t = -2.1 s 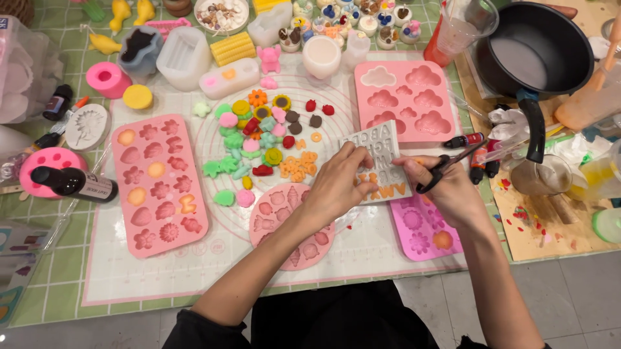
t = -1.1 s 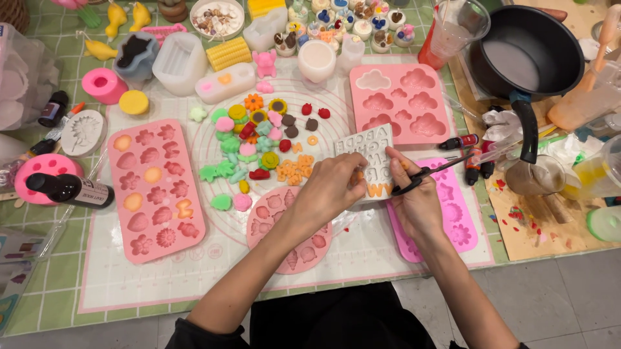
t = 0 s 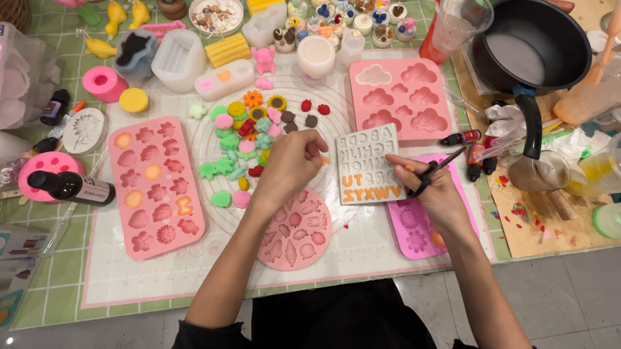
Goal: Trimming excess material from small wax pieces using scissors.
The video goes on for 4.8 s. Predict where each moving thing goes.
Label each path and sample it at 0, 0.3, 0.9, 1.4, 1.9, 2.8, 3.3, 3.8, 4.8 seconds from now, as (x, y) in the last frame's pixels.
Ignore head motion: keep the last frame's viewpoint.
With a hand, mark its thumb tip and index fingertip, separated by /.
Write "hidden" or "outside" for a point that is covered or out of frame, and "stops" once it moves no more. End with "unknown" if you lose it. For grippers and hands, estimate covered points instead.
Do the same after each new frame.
black-handled scissors: (437, 168) (439, 168) (439, 168) (437, 169) (438, 170) (412, 184) (393, 173) (412, 152) (404, 160)
orange wax letter S: (324, 161) (322, 165) (316, 168) (312, 168) (312, 168) hidden hidden hidden hidden
orange wax letter W: (380, 193) (380, 193) (380, 193) (377, 188) (378, 182) (367, 175) (351, 162) (360, 153) (371, 156)
left hand: (316, 157)/(322, 149) (313, 160)/(320, 150) (308, 159)/(318, 149) (375, 197)/(378, 181) (373, 185)/(374, 176) (362, 170)/(365, 161) (348, 154)/(351, 146) (359, 149)/(359, 139) (373, 174)/(371, 173)
right hand: (398, 170)/(390, 158) (398, 169)/(391, 157) (399, 169)/(391, 159) (396, 171)/(389, 159) (395, 170)/(388, 158) (380, 180)/(376, 170) (364, 166)/(359, 162) (373, 154)/(363, 159) (363, 181)/(346, 177)

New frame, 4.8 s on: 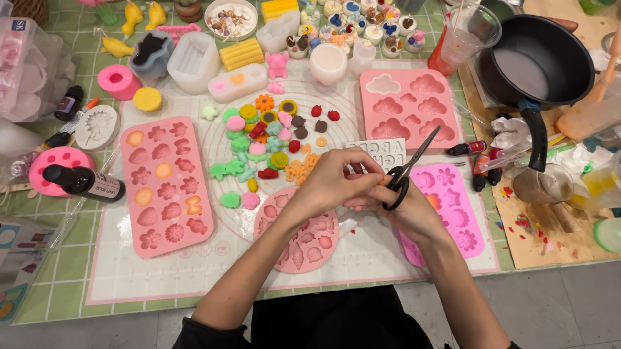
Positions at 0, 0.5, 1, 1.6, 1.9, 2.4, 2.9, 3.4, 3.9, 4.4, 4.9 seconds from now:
black-handled scissors: (409, 166) (434, 184) (550, 230) (529, 239) (547, 229) (548, 234) (560, 237) (555, 236) (551, 237) stops
orange wax letter W: (377, 159) (380, 160) (454, 176) (547, 196) (551, 201) (551, 202) (553, 207) (554, 205) (547, 199) (535, 207) (534, 207)
left hand: (380, 179)/(378, 178) (374, 153)/(379, 149) (464, 177)/(468, 168) (556, 199)/(557, 192) (560, 201)/(560, 201) (562, 201)/(563, 203) (561, 203)/(566, 199) (563, 204)/(567, 201) (553, 199)/(567, 191) (552, 199)/(547, 189) (549, 198)/(545, 185)
right hand: (370, 185)/(353, 181) (439, 207)/(434, 197) (535, 234)/(509, 231) (531, 250)/(489, 258) (553, 247)/(493, 246) (548, 249)/(505, 266) (568, 255)/(514, 266) (556, 257)/(510, 266) (556, 260)/(506, 271) (553, 255)/(504, 266) (554, 260)/(514, 279)

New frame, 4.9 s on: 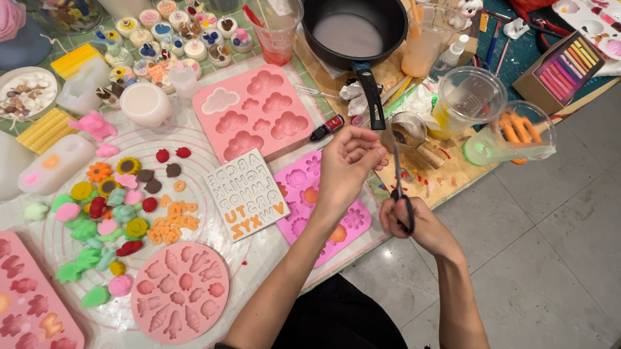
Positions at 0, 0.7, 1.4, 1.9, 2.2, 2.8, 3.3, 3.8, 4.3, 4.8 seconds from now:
black-handled scissors: (399, 182) (397, 183) (403, 191) (409, 197) (405, 191) (375, 173) (292, 155) (306, 162) (303, 166) (342, 163)
white alphabet silicone mold: (246, 195) (246, 195) (246, 195) (246, 195) (246, 195) (246, 195) (246, 195) (243, 184) (236, 181) (251, 190)
orange wax letter W: (386, 155) (390, 156) (387, 173) (386, 171) (385, 170) hidden hidden hidden hidden hidden
left hand: (381, 148)/(375, 138) (385, 156)/(382, 140) (384, 165)/(379, 136) (385, 167)/(378, 137) (385, 166)/(377, 138) (242, 185)/(229, 158) (237, 209)/(238, 187) (270, 212)/(261, 179) (272, 211)/(257, 177) (269, 202)/(254, 176)
right hand: (403, 203)/(391, 229) (407, 208)/(385, 225) (418, 215)/(406, 236) (416, 220)/(421, 242) (416, 212)/(408, 234) (352, 192)/(347, 188) (281, 177)/(285, 171) (289, 199)/(290, 176) (284, 203)/(296, 180) (326, 182)/(333, 191)

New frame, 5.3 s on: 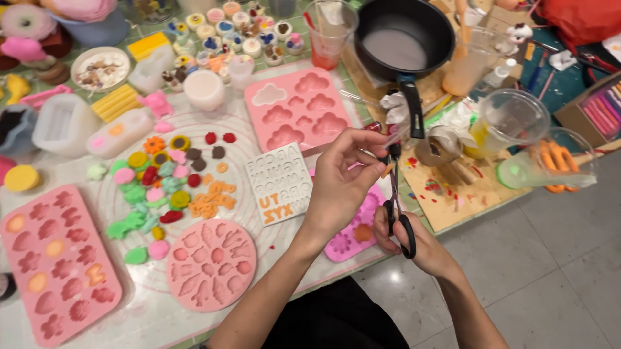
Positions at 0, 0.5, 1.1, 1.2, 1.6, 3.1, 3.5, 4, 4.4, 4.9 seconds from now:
black-handled scissors: (396, 194) (417, 196) (428, 208) (445, 195) (420, 186) (289, 175) (290, 172) (296, 165) (310, 150) (230, 147)
white alphabet silicone mold: (279, 182) (279, 182) (279, 182) (279, 182) (279, 182) (288, 178) (288, 179) (288, 180) (290, 183) (296, 192)
orange wax letter V: (384, 163) (411, 167) (420, 163) (416, 165) hidden hidden hidden hidden hidden hidden
orange wax letter U: (264, 203) (264, 203) (264, 203) (264, 203) hidden hidden hidden hidden (283, 183) (218, 183)
left hand: (385, 168)/(384, 142) (411, 168)/(411, 144) (418, 166)/(419, 142) (414, 164)/(414, 143) (285, 161)/(279, 137) (271, 186)/(257, 158) (274, 187)/(259, 161) (275, 187)/(256, 160) (275, 189)/(250, 161) (276, 189)/(250, 162)
right hand: (398, 225)/(388, 235) (423, 224)/(416, 240) (428, 227)/(435, 250) (447, 214)/(433, 238) (401, 206)/(401, 217) (289, 203)/(298, 190) (292, 198)/(301, 189) (303, 195)/(300, 194) (302, 175)/(297, 179) (244, 172)/(236, 174)

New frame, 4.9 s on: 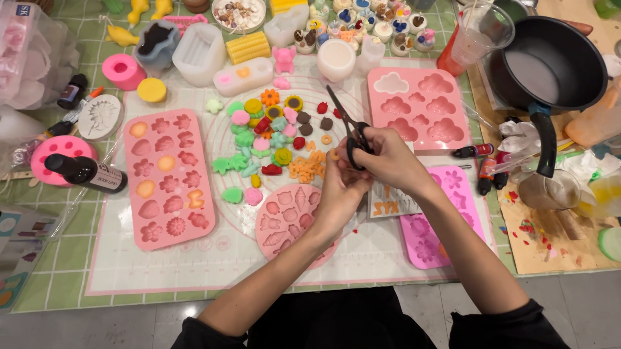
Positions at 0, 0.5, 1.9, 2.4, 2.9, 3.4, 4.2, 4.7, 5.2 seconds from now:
black-handled scissors: (348, 124) (511, 130) (417, 178) (404, 138) (402, 176) (408, 183) (395, 194) (446, 185) (454, 196)
white alphabet silicone mold: (392, 189) (392, 178) (392, 172) (395, 176) (392, 170) (396, 171) (392, 172) (404, 186) (404, 186)
orange wax letter T: (387, 194) (387, 194) hidden (382, 155) hidden hidden hidden hidden hidden
orange wax letter Z: (378, 208) (378, 208) (378, 208) (378, 208) (378, 208) hidden hidden (424, 186) (456, 200)
left hand: (370, 179)/(352, 144) (366, 176)/(359, 151) (378, 183)/(369, 156) (379, 182)/(369, 157) (377, 190)/(371, 149) (383, 191)/(377, 151) (374, 190)/(369, 153) (389, 177)/(389, 172) (430, 192)/(440, 195)
right hand: (353, 153)/(343, 152) (494, 142)/(479, 144) (405, 190)/(404, 186) (384, 153)/(378, 156) (396, 194)/(407, 194) (393, 205)/(403, 209) (397, 216)/(401, 206) (420, 193)/(424, 187) (440, 207)/(446, 201)

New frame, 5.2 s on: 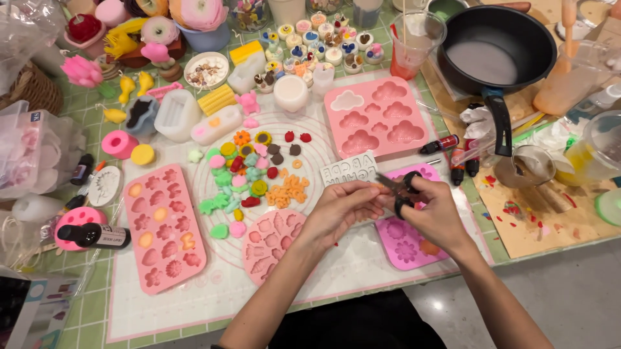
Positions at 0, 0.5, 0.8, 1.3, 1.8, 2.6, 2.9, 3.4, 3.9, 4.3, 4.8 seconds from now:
black-handled scissors: (397, 189) (434, 203) (457, 206) (468, 204) (477, 214) (508, 228) (505, 225) (515, 208) (502, 208) (502, 217) (498, 214)
orange wax letter Z: (379, 194) (410, 171) (450, 164) (463, 161) (468, 165) (488, 179) (483, 177) (489, 168) (497, 174) (493, 177) (490, 177)
left hand: (370, 192)/(382, 192) (405, 171)/(410, 172) (443, 170)/(451, 168) (455, 168)/(462, 166) (459, 169)/(465, 172) (480, 172)/(484, 178) (477, 171)/(480, 177) (477, 167)/(484, 165) (485, 176)/(491, 170) (484, 178)/(490, 174) (481, 171)/(487, 154)
right hand: (387, 202)/(392, 195) (437, 209)/(416, 228) (465, 230)/(437, 244) (475, 231)/(457, 250) (487, 239)/(479, 259) (515, 253)/(526, 276) (502, 248)/(525, 274) (520, 229)/(509, 255) (515, 235)/(500, 252) (499, 235)/(503, 260) (509, 240)/(493, 259)

